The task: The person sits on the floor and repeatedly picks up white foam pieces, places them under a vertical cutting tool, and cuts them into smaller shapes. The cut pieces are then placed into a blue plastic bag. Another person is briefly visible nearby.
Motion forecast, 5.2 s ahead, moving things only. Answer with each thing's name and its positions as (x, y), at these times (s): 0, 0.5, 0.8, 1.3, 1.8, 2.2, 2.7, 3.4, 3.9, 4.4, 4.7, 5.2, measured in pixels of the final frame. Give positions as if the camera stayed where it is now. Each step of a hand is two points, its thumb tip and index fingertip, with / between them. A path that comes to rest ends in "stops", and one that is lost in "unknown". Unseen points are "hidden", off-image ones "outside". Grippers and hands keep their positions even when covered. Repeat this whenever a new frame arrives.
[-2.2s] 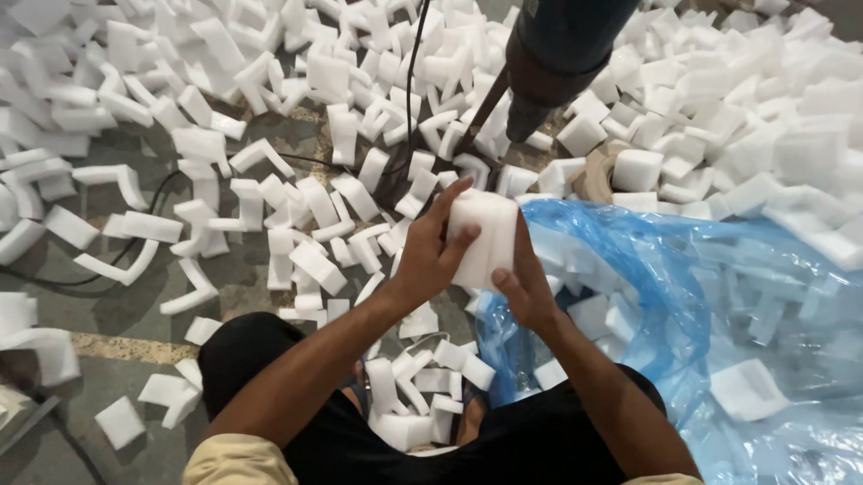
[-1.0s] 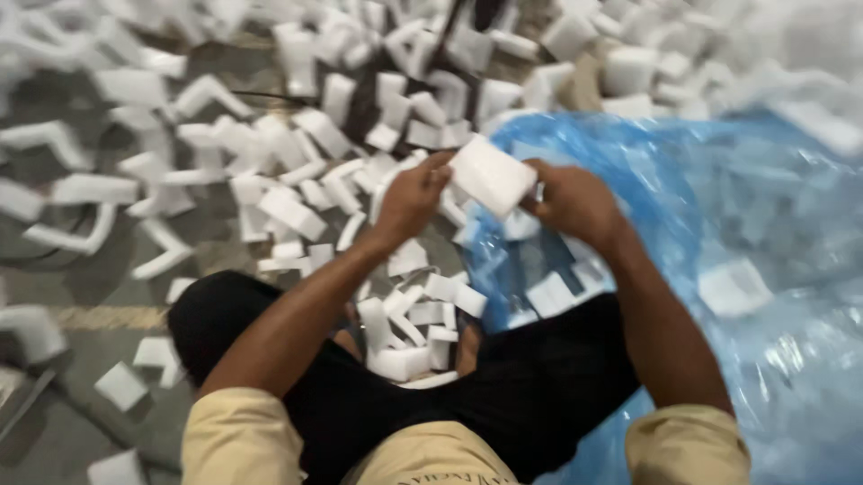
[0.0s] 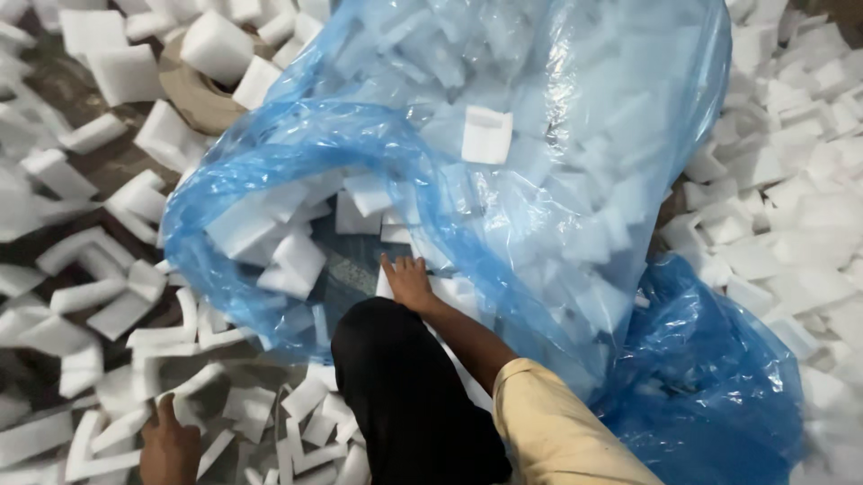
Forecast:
white L-shaped foam piece: (191, 385) (186, 314) (167, 360) (133, 420) (49, 369) (105, 382) (118, 392) (55, 330) (257, 267) hidden hidden hidden
flat white foam piece: (394, 280) (317, 272) outside outside outside outside outside outside (211, 320) hidden hidden hidden
white L-shaped foam piece: hidden hidden hidden hidden hidden hidden hidden hidden hidden (180, 431) (198, 405) outside
flat white foam piece: hidden hidden hidden hidden hidden hidden hidden hidden hidden (305, 241) (294, 237) (57, 455)
left hand: (189, 426)/(169, 390) (181, 424)/(160, 396) outside outside outside outside outside outside (120, 417)/(94, 403) (223, 440)/(219, 428) (217, 430)/(212, 415) outside
right hand: (391, 292)/(384, 259) (356, 230)/(332, 214) (144, 435)/(77, 441) (103, 451)/(60, 424) (31, 353)/outside outside/(0, 463) outside/(27, 443) (18, 461)/outside (272, 292)/(271, 269) (292, 231)/(297, 184) (305, 253)/(292, 219) (143, 459)/(31, 445)

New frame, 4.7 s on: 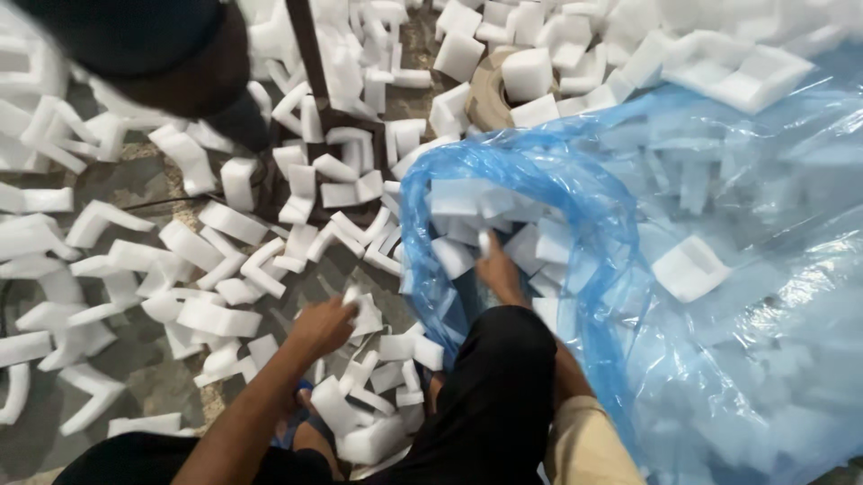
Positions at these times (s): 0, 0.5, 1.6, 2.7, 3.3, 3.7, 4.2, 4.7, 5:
white L-shaped foam piece: (353, 299) (311, 272) (278, 228) (283, 166) (309, 257) hidden hidden hidden hidden
flat white foam piece: (484, 244) (369, 253) (304, 221) (334, 181) (332, 252) hidden hidden hidden hidden
white L-shaped foam piece: hidden hidden hidden hidden hidden hidden (298, 260) (356, 245) (358, 257)
flat white foam piece: hidden hidden hidden hidden hidden hidden hidden (465, 218) (437, 247)
left hand: (350, 326)/(353, 314) (292, 283)/(286, 239) (253, 244)/(248, 197) (211, 134)/(224, 111) (273, 239)/(282, 216) (337, 257)/(330, 241) (350, 264)/(318, 243) (347, 230)/(339, 226) (336, 252)/(336, 217)
right hand: (482, 260)/(492, 231) (388, 296)/(374, 237) (311, 280)/(328, 185) (367, 159)/(331, 145) (328, 304)/(336, 217) (660, 142)/(652, 139) (449, 236)/(441, 201) (486, 225)/(477, 200) (450, 199)/(425, 188)

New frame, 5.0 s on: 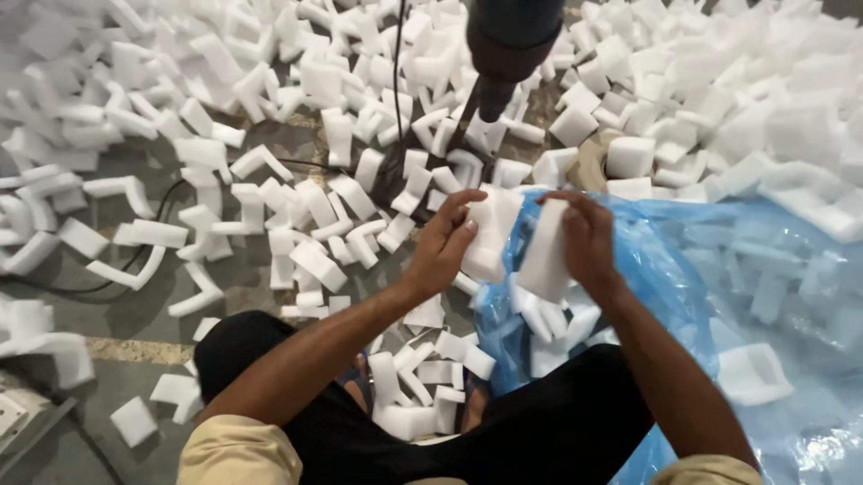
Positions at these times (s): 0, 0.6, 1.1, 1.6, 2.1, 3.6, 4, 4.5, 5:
white L-shaped foam piece: (489, 233) (432, 239) (444, 178) (440, 224) (450, 191) hidden hidden hidden hidden
flat white foam piece: (545, 249) (470, 227) (481, 156) (465, 219) (480, 190) hidden hidden hidden hidden
white L-shaped foam piece: hidden hidden hidden hidden hidden (359, 227) (380, 267) (465, 222) (447, 236)
flat white foam piece: hidden hidden hidden hidden hidden hidden (552, 276) (510, 224) (483, 220)
left hand: (470, 225)/(480, 198) (424, 219)/(435, 196) (426, 123)/(444, 104) (436, 226)/(434, 178) (439, 160)/(435, 134) (361, 261)/(358, 258) (395, 286)/(403, 279) (458, 220)/(465, 192) (437, 215)/(444, 183)
right hand: (570, 212)/(550, 199) (492, 243)/(473, 209) (497, 156)/(474, 145) (452, 259)/(487, 178) (501, 197)/(475, 182) (591, 276)/(595, 258) (559, 272)/(564, 268) (507, 244)/(521, 200) (494, 245)/(481, 206)

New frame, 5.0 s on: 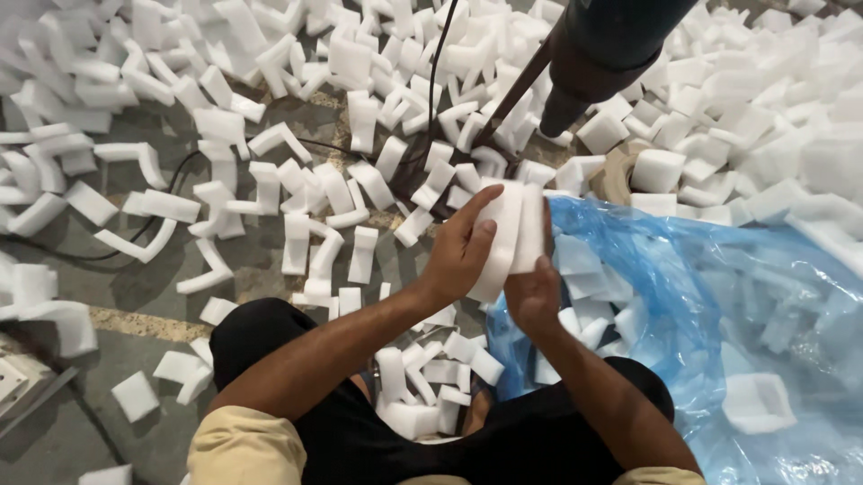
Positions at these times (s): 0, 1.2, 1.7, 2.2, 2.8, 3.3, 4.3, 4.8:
white L-shaped foam piece: (496, 242) (507, 240) (503, 165) (495, 199) hidden hidden hidden hidden
flat white foam piece: (530, 229) (532, 237) (537, 177) (517, 202) hidden hidden hidden hidden
white L-shaped foam piece: hidden hidden hidden hidden (481, 262) (462, 262) (489, 226) (501, 201)
flat white foam piece: hidden hidden hidden hidden hidden (543, 316) (516, 232) (540, 186)
left hand: (490, 221)/(498, 187) (507, 262)/(502, 201) (505, 128)/(500, 104) (499, 165)/(495, 145) (463, 283)/(461, 276) (456, 294)/(456, 291) (475, 227)/(487, 195) (486, 162)/(509, 140)
right hand: (541, 257)/(528, 214) (520, 277)/(548, 202) (558, 178)/(517, 156) (506, 217)/(507, 191) (774, 269)/(763, 259) (557, 323)/(561, 299) (537, 228)/(536, 197) (563, 204)/(530, 181)

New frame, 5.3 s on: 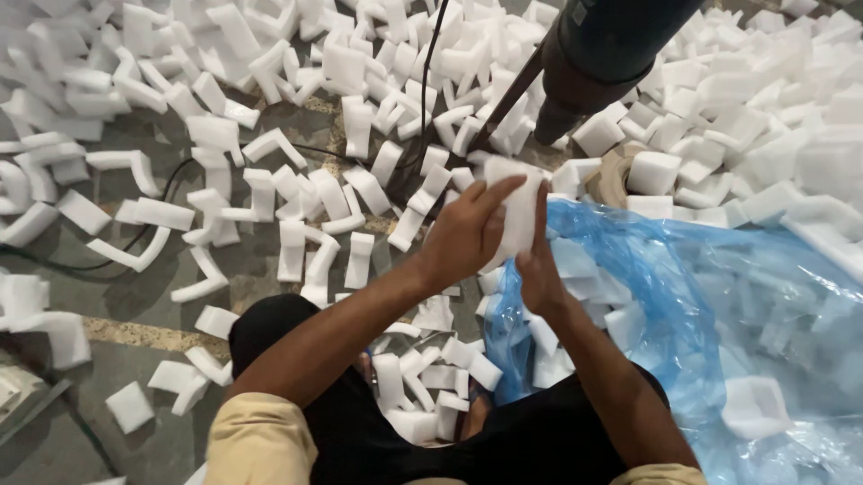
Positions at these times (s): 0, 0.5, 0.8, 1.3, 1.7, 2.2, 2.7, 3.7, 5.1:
white L-shaped foam piece: (507, 209) (503, 232) (506, 182) (501, 171) (526, 219) hidden hidden hidden hidden
flat white foam piece: (530, 212) (530, 232) (539, 182) (524, 177) (546, 219) hidden hidden hidden hidden
white L-shaped foam piece: hidden hidden hidden hidden hidden (388, 287) (495, 262) (493, 226) (505, 234)
flat white foam piece: hidden hidden hidden hidden hidden hidden (604, 263) (529, 213) (533, 237)
left hand: (497, 210)/(517, 176) (504, 234)/(500, 182) (504, 160)/(502, 122) (500, 154)/(497, 120) (504, 216)/(504, 185) (386, 332)/(390, 316) (476, 278)/(490, 260) (470, 218)/(495, 178) (507, 224)/(497, 178)
right hand: (518, 249)/(547, 180) (518, 266)/(543, 200) (564, 192)/(528, 171) (526, 206)/(545, 164) (537, 254)/(548, 223) (627, 278)/(628, 268) (601, 285)/(610, 275) (555, 234)/(539, 194) (530, 265)/(539, 211)

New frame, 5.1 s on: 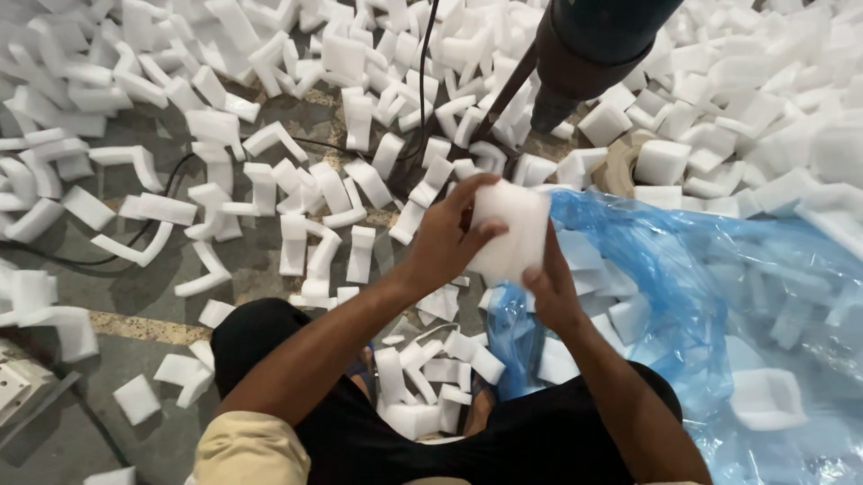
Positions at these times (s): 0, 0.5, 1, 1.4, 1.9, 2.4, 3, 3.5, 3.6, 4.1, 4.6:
white L-shaped foam piece: (503, 233) (504, 126) (482, 211) hidden hidden hidden hidden hidden hidden hidden hidden
flat white foam piece: (531, 236) (540, 153) (506, 212) hidden hidden hidden hidden hidden hidden hidden hidden
white L-shaped foam piece: hidden hidden hidden hidden (347, 294) (391, 301) (514, 252) (503, 227) (502, 234) (491, 209) (502, 156)
flat white foam piece: hidden hidden hidden (606, 326) (606, 326) (606, 326) (598, 320) (580, 266) (539, 245) (522, 192) (536, 151)
left hand: (503, 224)/(493, 176) (502, 96)/(490, 60) (480, 198)/(471, 167) (379, 278)/(383, 260) (353, 328)/(354, 320) (383, 302)/(395, 289) (505, 266)/(509, 237) (483, 224)/(492, 185) (481, 231)/(490, 191) (481, 207)/(484, 169) (494, 136)/(499, 91)
right hand: (529, 265)/(538, 208) (575, 149)/(533, 125) (482, 255)/(521, 190) (823, 227)/(802, 213) outside (635, 348)/(647, 338) (583, 328)/(629, 312) (623, 230)/(604, 211) (578, 205)/(566, 193) (540, 228)/(539, 180) (534, 164)/(531, 132)

